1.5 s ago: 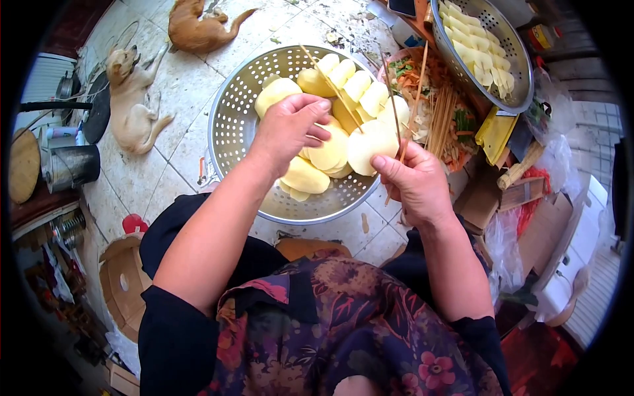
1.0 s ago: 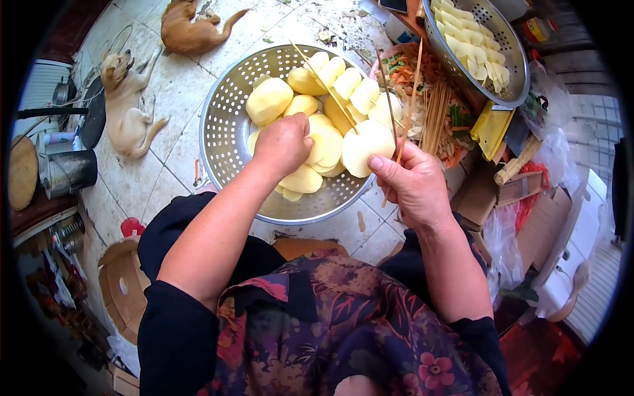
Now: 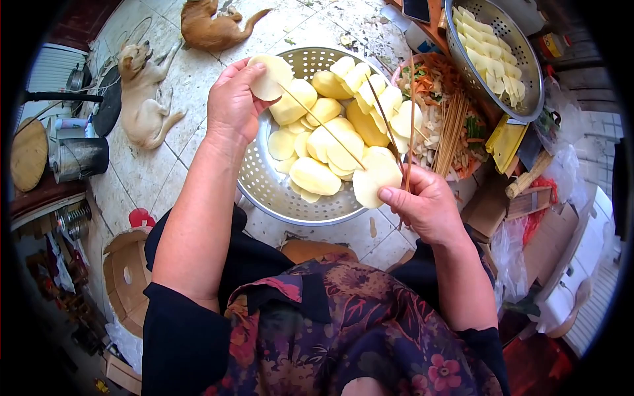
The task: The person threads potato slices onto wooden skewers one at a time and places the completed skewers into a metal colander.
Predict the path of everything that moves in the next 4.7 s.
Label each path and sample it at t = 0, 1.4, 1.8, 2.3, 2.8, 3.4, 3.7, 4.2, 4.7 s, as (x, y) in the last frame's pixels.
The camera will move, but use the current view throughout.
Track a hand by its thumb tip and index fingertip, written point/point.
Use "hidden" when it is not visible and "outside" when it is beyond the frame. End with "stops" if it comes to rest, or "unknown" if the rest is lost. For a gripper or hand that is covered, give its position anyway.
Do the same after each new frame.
wooden skewer with potato slices: (342, 146) (352, 137) (366, 128) (365, 135) (344, 146) (350, 144) (347, 149) (350, 139) (370, 125)
dark wooden skewer: (384, 121) (397, 118) (412, 115) (407, 118) (386, 125) (393, 121) (386, 127) (395, 122) (417, 116)
light wooden skewer: (412, 121) (423, 120) (440, 114) (434, 118) (415, 122) (421, 121) (416, 124) (422, 121) (443, 114)
round potato slice: (269, 77) (357, 139) (372, 131) (369, 138) (350, 154) (356, 153) (353, 157) (356, 149) (376, 136)
round potato slice: hidden hidden hidden hidden (279, 86) (297, 89) (297, 91) (331, 114) (356, 107)
left hand: (259, 64)/(260, 59) (344, 116)/(345, 122) (340, 149)/(328, 132) (327, 132)/(321, 130) (272, 76)/(275, 71) (283, 75)/(289, 74) (285, 75)/(287, 72) (318, 95)/(325, 97) (316, 93)/(315, 97)
right hand: (381, 191)/(381, 187) (384, 177)/(382, 173) (398, 172)/(394, 167) (395, 176)/(392, 173) (382, 190)/(380, 184) (387, 192)/(385, 182) (385, 194)/(382, 185) (387, 189)/(384, 179) (402, 175)/(397, 167)

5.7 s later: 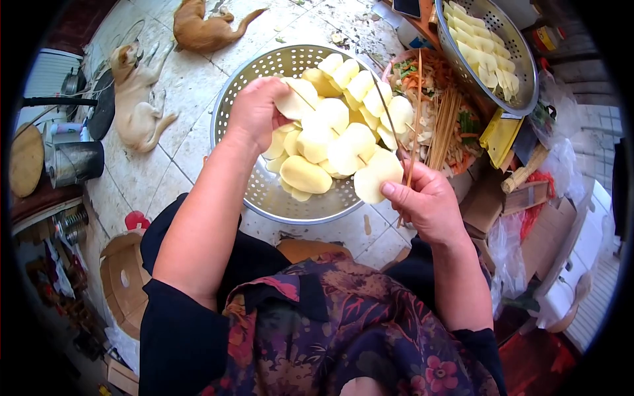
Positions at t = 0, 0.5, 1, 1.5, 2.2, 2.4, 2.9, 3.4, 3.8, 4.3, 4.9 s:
wooden skewer with potato slices: (342, 139) (338, 141) (339, 139) (333, 141) (341, 130) (359, 115) (353, 126) (334, 133) stops
dark wooden skewer: (387, 117) (384, 116) (386, 115) (379, 116) (395, 111) (414, 111) (407, 113) (388, 114) stops
light wooden skewer: (418, 116) (413, 115) (416, 114) (410, 114) (422, 110) (440, 108) (435, 108) (418, 111) stops
round potato slice: (352, 148) (348, 151) (349, 148) (344, 151) (352, 142) (368, 129) (363, 138) (348, 146) stops
round potato slice: (326, 120) (320, 123) (323, 120) (318, 121) (327, 115) (347, 96) (340, 111) (321, 119) stops
round potato slice: (296, 99) (268, 76) (288, 86) (285, 86) (308, 94) (331, 73) (321, 91) (299, 96) (301, 97) (299, 100) (305, 98)
small potato slice: hidden hidden hidden hidden hidden hidden hidden (274, 74) (273, 70) (282, 80) (296, 83)
left hand: (288, 85)/(289, 82) (258, 68)/(258, 59) (271, 70)/(280, 68) (271, 69)/(278, 69) (293, 79)/(302, 83) (302, 96)/(301, 99) (307, 137)/(302, 134) (263, 66)/(269, 61) (259, 63)/(263, 57) (270, 69)/(277, 65) (282, 76)/(292, 79)
right hand: (385, 184)/(383, 178) (381, 187)/(379, 179) (381, 187)/(379, 177) (376, 190)/(373, 179) (384, 180)/(381, 171) (398, 171)/(393, 162) (396, 176)/(392, 168) (382, 184)/(380, 175) (381, 185)/(380, 177) (378, 191)/(377, 179) (375, 188)/(374, 177)

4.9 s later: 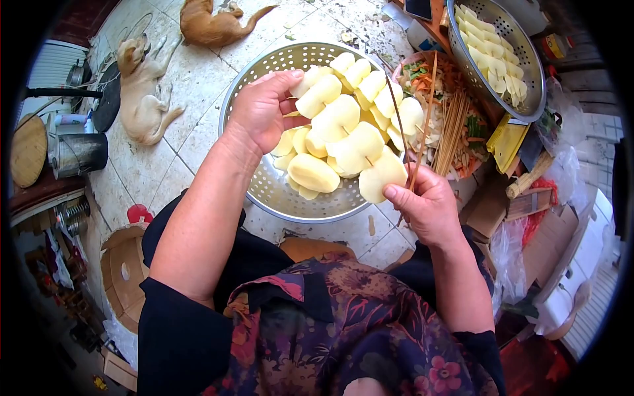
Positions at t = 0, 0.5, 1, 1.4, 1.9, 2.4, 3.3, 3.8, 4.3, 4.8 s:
wooden skewer with potato slices: (346, 133) (347, 127) (354, 120) (355, 124) (380, 93) (379, 86) (385, 86) stops
dark wooden skewer: (397, 115) (398, 113) (409, 114) (403, 113) (433, 108) (415, 85) hidden hidden hidden hidden
light wooden skewer: (429, 114) (429, 113) (438, 112) (431, 114) (451, 87) (438, 74) hidden hidden hidden hidden
round potato slice: (359, 148) (360, 144) (366, 135) (365, 141) (389, 103) (388, 96) (395, 96) (395, 96) hidden hidden
round potato slice: (336, 120) (338, 118) (348, 109) (350, 117) (373, 84) (372, 79) (378, 81) (378, 81) hidden hidden
round potato slice: (318, 96) (326, 94) (334, 86) (333, 92) (357, 66) (357, 63) (361, 69) (361, 69) hidden hidden
small potato slice: (309, 80) (314, 79) (320, 72) (322, 74) (348, 52) (345, 49) (350, 58) hidden hidden hidden
left hand: (295, 73)/(305, 77) (320, 88)/(310, 74) (341, 96)/(349, 85) (348, 104)/(351, 86) (333, 89)/(334, 94) (339, 98)/(336, 94) (342, 89)/(340, 82) (370, 80)/(366, 48) unknown
right hand: (386, 189)/(385, 177) (386, 185)/(385, 174) (392, 178)/(389, 168) (391, 179)/(387, 169) (415, 133)/(416, 135) (409, 122)/(409, 124) (499, 129)/(480, 123) unknown

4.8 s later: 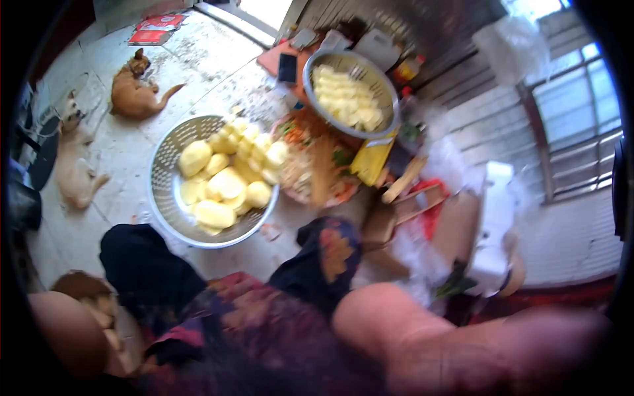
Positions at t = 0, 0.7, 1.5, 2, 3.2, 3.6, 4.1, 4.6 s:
right hand: (469, 362)/(453, 365) outside outside (487, 395)/outside outside outside outside (546, 339)/(518, 352)

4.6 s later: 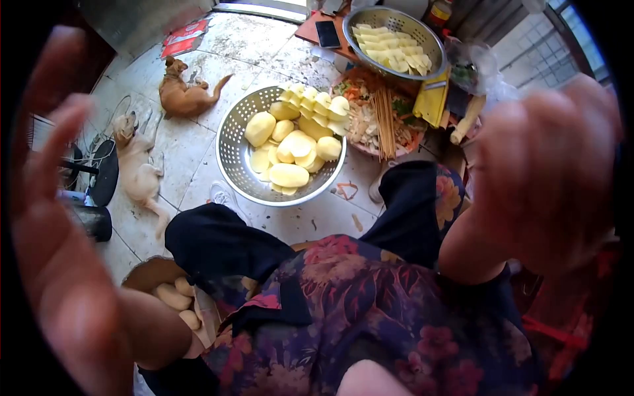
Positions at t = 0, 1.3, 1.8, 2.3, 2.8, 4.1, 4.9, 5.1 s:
dark wooden skewer: hidden (277, 121) (278, 131) (276, 132) (278, 133) (262, 116) (274, 107) (273, 107)
light wooden skewer: hidden (278, 114) (280, 122) (278, 121) (276, 123) (281, 103) (293, 95) (292, 96)
round potato slice: hidden (258, 158) (250, 123) (249, 120) (257, 122) (287, 131) (298, 121) (297, 121)

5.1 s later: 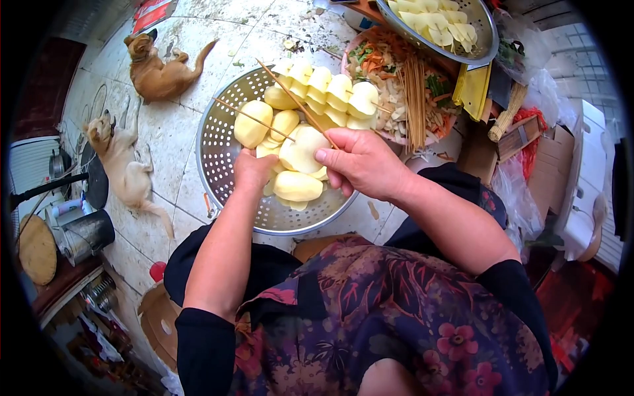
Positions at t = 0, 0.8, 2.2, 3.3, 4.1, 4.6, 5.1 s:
dark wooden skewer: (267, 128) (274, 111) (281, 133) (269, 134) (274, 139) (270, 130) (273, 118)
light wooden skewer: (297, 104) (307, 85) (310, 103) (307, 99) (306, 104) (299, 102) (306, 91)
round potato slice: (309, 149) (317, 133) (329, 155) (327, 155) (327, 158) (319, 152) (321, 142)
round potato slice: hidden (292, 166) (232, 115) (196, 113) (212, 115) (289, 136) (290, 125)
left hand: (276, 156)/(265, 149) (294, 163)/(289, 155) (224, 114)/(224, 102) (187, 111)/(183, 104) (193, 113)/(198, 105) (273, 127)/(280, 128) (290, 163)/(274, 159)
right hand: (318, 152)/(319, 165) (326, 139)/(324, 151) (340, 156)/(341, 169) (339, 157)/(342, 170) (340, 158)/(345, 172) (327, 154)/(331, 166) (331, 145)/(330, 157)

